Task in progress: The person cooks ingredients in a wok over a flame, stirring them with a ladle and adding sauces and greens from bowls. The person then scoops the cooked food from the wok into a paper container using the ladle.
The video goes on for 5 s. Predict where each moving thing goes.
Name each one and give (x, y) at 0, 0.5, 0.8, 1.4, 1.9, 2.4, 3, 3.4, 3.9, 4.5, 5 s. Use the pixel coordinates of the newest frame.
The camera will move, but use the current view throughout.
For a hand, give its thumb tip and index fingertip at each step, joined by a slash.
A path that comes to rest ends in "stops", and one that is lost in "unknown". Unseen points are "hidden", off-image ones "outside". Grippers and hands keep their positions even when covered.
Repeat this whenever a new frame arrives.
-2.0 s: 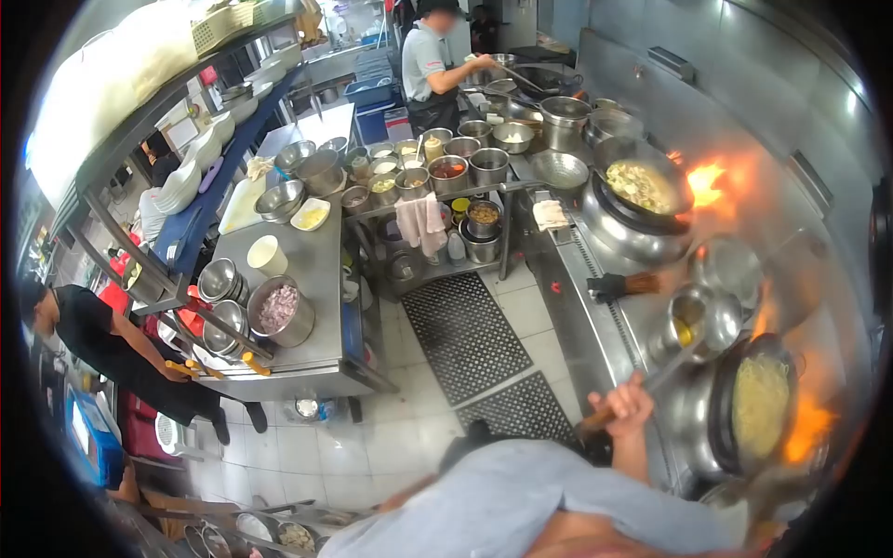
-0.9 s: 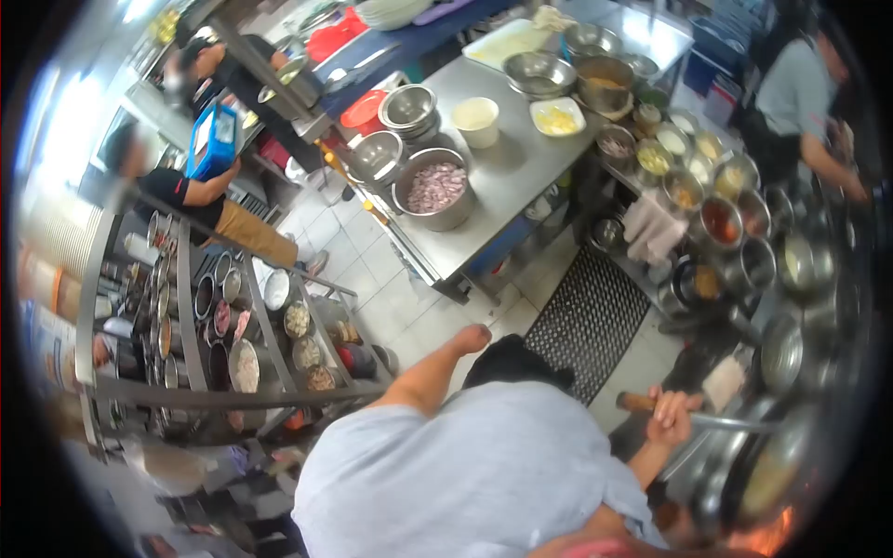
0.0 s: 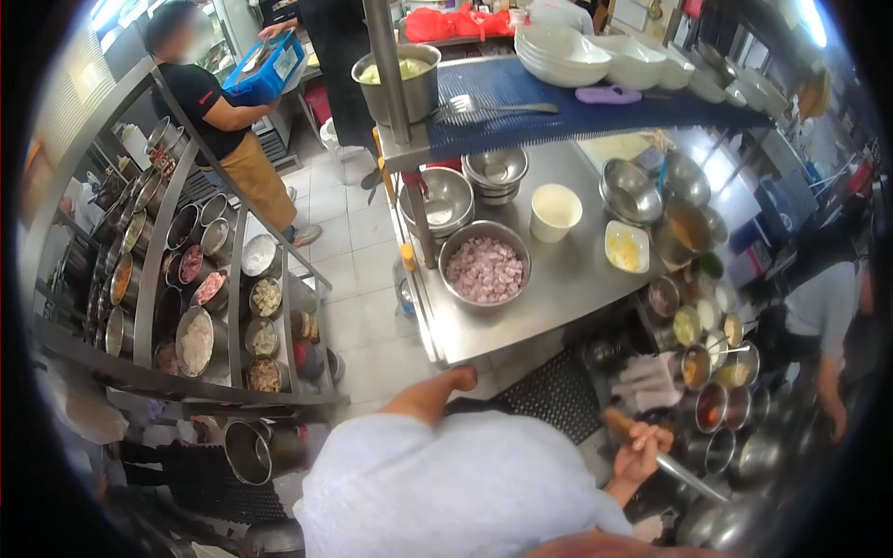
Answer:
long steel ladle with wooden handle: (691, 480) (700, 477) (691, 525) outside outside outside outside outside outside outside outside
left hand: (473, 382)/(468, 384) (521, 403)/(521, 397) (555, 421)/(570, 417) (576, 485)/(592, 488) (603, 530)/(609, 530) (633, 549)/(637, 550) outside stops
right hand: (649, 438)/(657, 434) (660, 435)/(665, 427) (656, 476)/(662, 470) outside outside outside outside outside outside outside outside

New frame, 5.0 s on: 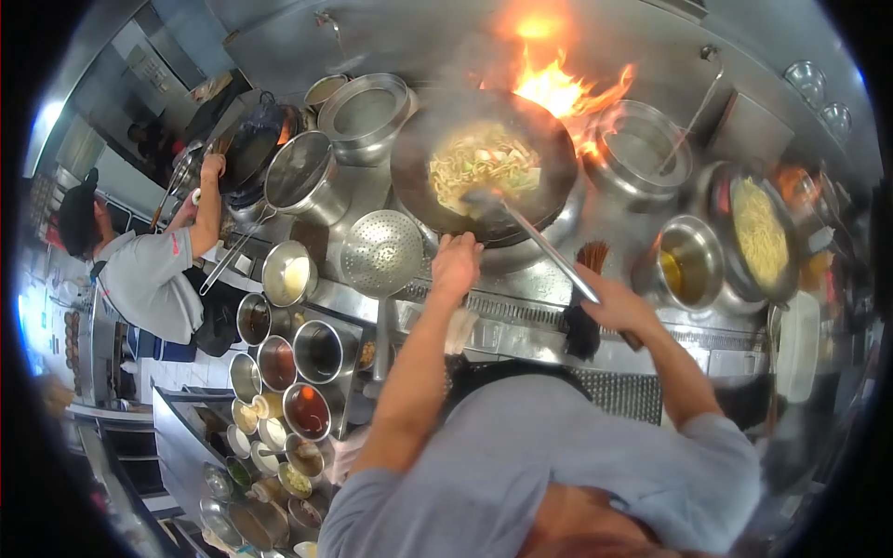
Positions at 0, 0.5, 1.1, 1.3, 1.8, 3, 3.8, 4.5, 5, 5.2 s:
long steel ladle with wooden handle: (540, 243) (537, 203) (570, 203) (647, 173) (680, 167) (561, 193) (367, 282) (341, 310) (339, 312) (341, 317)
steel bowl of white starch paste: (287, 272) (287, 272) (287, 272) (287, 272) (287, 272) (287, 272) (301, 282) stops
left hand: (479, 247)/(471, 249) (491, 250)/(482, 251) (473, 362)/(463, 351) (448, 418)/(442, 419) (438, 430)/(434, 432) (332, 337)/(327, 331) (297, 319)/(298, 312) (322, 306)/(310, 306) stops
right hand: (590, 305)/(582, 264) (562, 280)/(562, 243) (579, 261)/(581, 232) (639, 221)/(650, 198) (671, 193)/(672, 189) (605, 240)/(592, 238) (399, 335)/(394, 308) (369, 344)/(361, 313) (366, 341)/(358, 310) (375, 341)/(361, 310)

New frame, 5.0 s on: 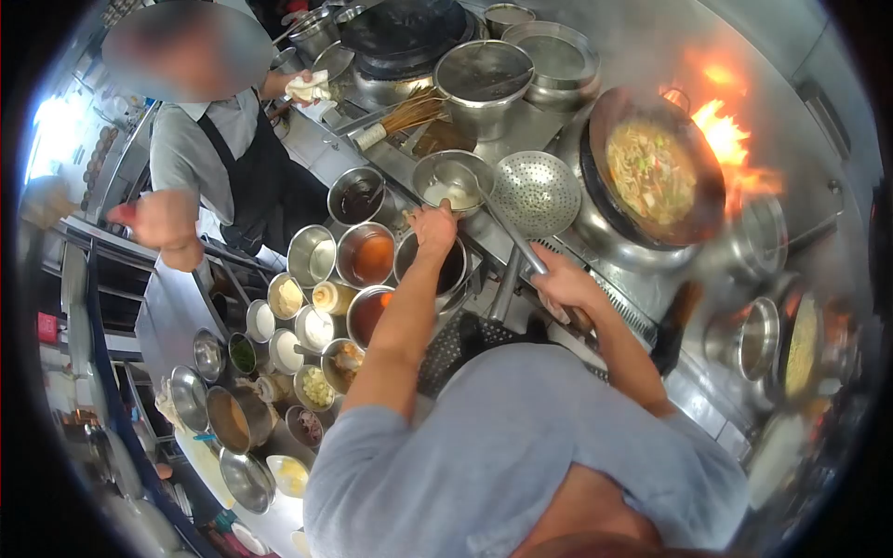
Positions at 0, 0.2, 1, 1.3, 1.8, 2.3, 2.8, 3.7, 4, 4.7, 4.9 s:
long steel ladle with wooden handle: (513, 234) (504, 241) (528, 236) (521, 249) (519, 236) (518, 240) (512, 238) (510, 225) (527, 225) (731, 243) (724, 230)
left hand: (460, 216)/(444, 209) (458, 217)/(443, 210) (457, 217)/(443, 209) (459, 216)/(445, 207) (450, 223)/(438, 214) (446, 220)/(432, 211) (451, 216)/(437, 205) (432, 219)/(418, 211) (483, 282)/(479, 281) (478, 409)/(475, 408) (494, 367)/(492, 367)
right hand: (536, 277)/(530, 242) (535, 281)/(527, 243) (550, 280)/(541, 246) (545, 296)/(535, 262) (556, 280)/(539, 242) (550, 283)/(541, 245) (535, 281)/(527, 255) (532, 278)/(520, 259) (553, 267)/(541, 253) (731, 288)/(723, 263) (719, 260)/(714, 240)

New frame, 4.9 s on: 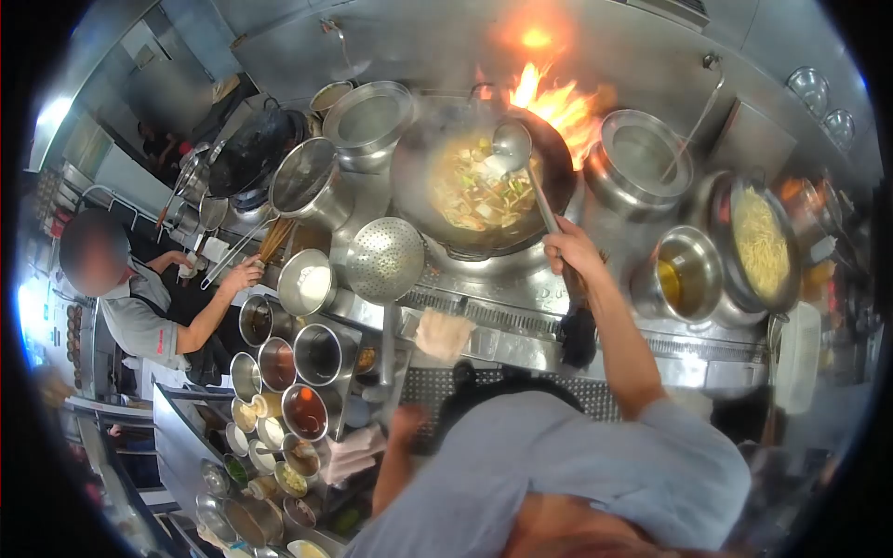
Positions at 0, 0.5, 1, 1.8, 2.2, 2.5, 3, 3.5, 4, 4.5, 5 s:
long steel ladle with wooden handle: (543, 206) (540, 223) (547, 224) (512, 228) (500, 217) (553, 224) (548, 221) (550, 229) (549, 219) (554, 193) (503, 255)
left hand: (425, 416)/(426, 416) (421, 436)/(421, 428) (415, 412)/(417, 407) (420, 435)/(418, 431) (422, 439)/(423, 437) (424, 439)/(425, 439) (424, 439)/(426, 442) (427, 436)/(425, 430) stops
right hand: (546, 242)/(540, 222) (559, 276)/(551, 242) (562, 271)/(558, 234) (530, 268)/(523, 238) (518, 258)/(512, 230) (565, 265)/(558, 231) (565, 266)/(555, 231) (565, 272)/(557, 238) (561, 265)/(555, 232) (566, 246)/(566, 211) (529, 272)/(514, 265)

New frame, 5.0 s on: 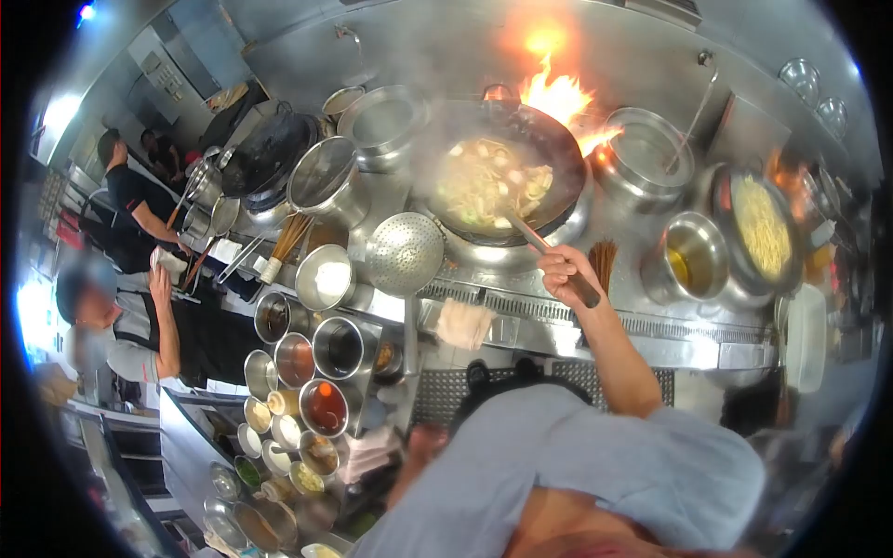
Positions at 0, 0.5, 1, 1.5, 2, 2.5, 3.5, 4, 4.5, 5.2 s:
long steel ladle with wooden handle: (527, 234) (552, 197) (580, 242) (570, 224) (419, 260) (351, 294) (538, 203) (534, 192) (535, 192) (514, 207)
left hand: (443, 433)/(442, 428) (443, 438)/(444, 435) (437, 421)/(441, 421) (437, 412)/(441, 415) (450, 445)/(455, 448) (444, 455)/(445, 454) (436, 417)/(440, 421) (440, 406)/(445, 411) (449, 431)/(451, 430) (452, 444)/(452, 446)
right hand: (552, 249)/(537, 244) (571, 262)/(568, 223) (634, 306)/(622, 261) (582, 282)/(582, 248) (455, 301)/(443, 273) (376, 318)/(373, 294) (565, 255)/(547, 233) (540, 223)/(535, 210) (555, 237)/(552, 211) (553, 232)/(546, 226)

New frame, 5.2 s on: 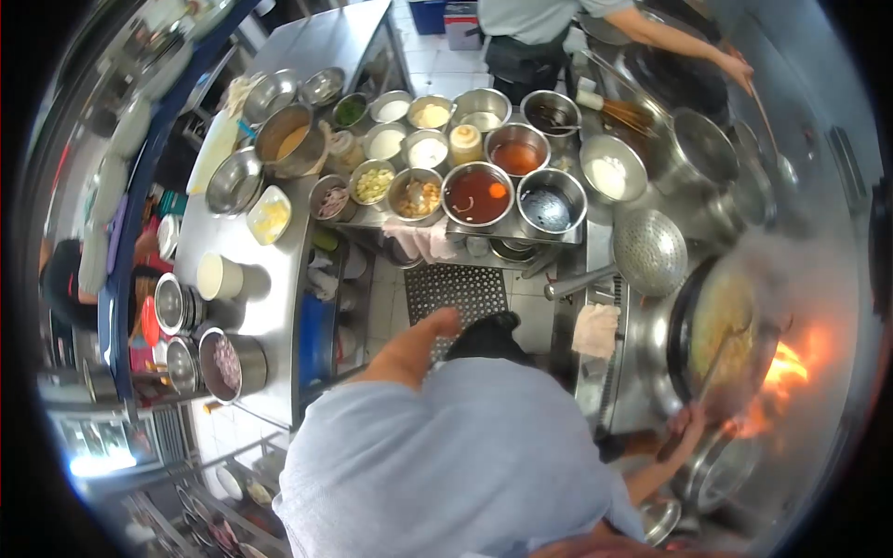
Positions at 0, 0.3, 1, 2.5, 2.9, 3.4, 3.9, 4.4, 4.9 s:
long steel ladle with wooden handle: (713, 368) (735, 385) (723, 369) (727, 419) (688, 421) (729, 380) (640, 236) (644, 230) (671, 243)
left hand: (453, 331)/(449, 330) (438, 342)/(434, 344) (462, 332)/(461, 331) (485, 316)/(483, 316) (471, 320)/(469, 319) (462, 323)/(463, 321) (452, 324)/(448, 323) (439, 330)/(439, 328) (461, 318)/(457, 321)
right hand: (694, 409)/(696, 401) (695, 422)/(704, 411) (693, 404)/(704, 389) (679, 458)/(708, 445) (644, 466)/(675, 450) (685, 407)/(708, 392) (630, 274)/(639, 250) (635, 262)/(634, 252) (668, 280)/(664, 270)

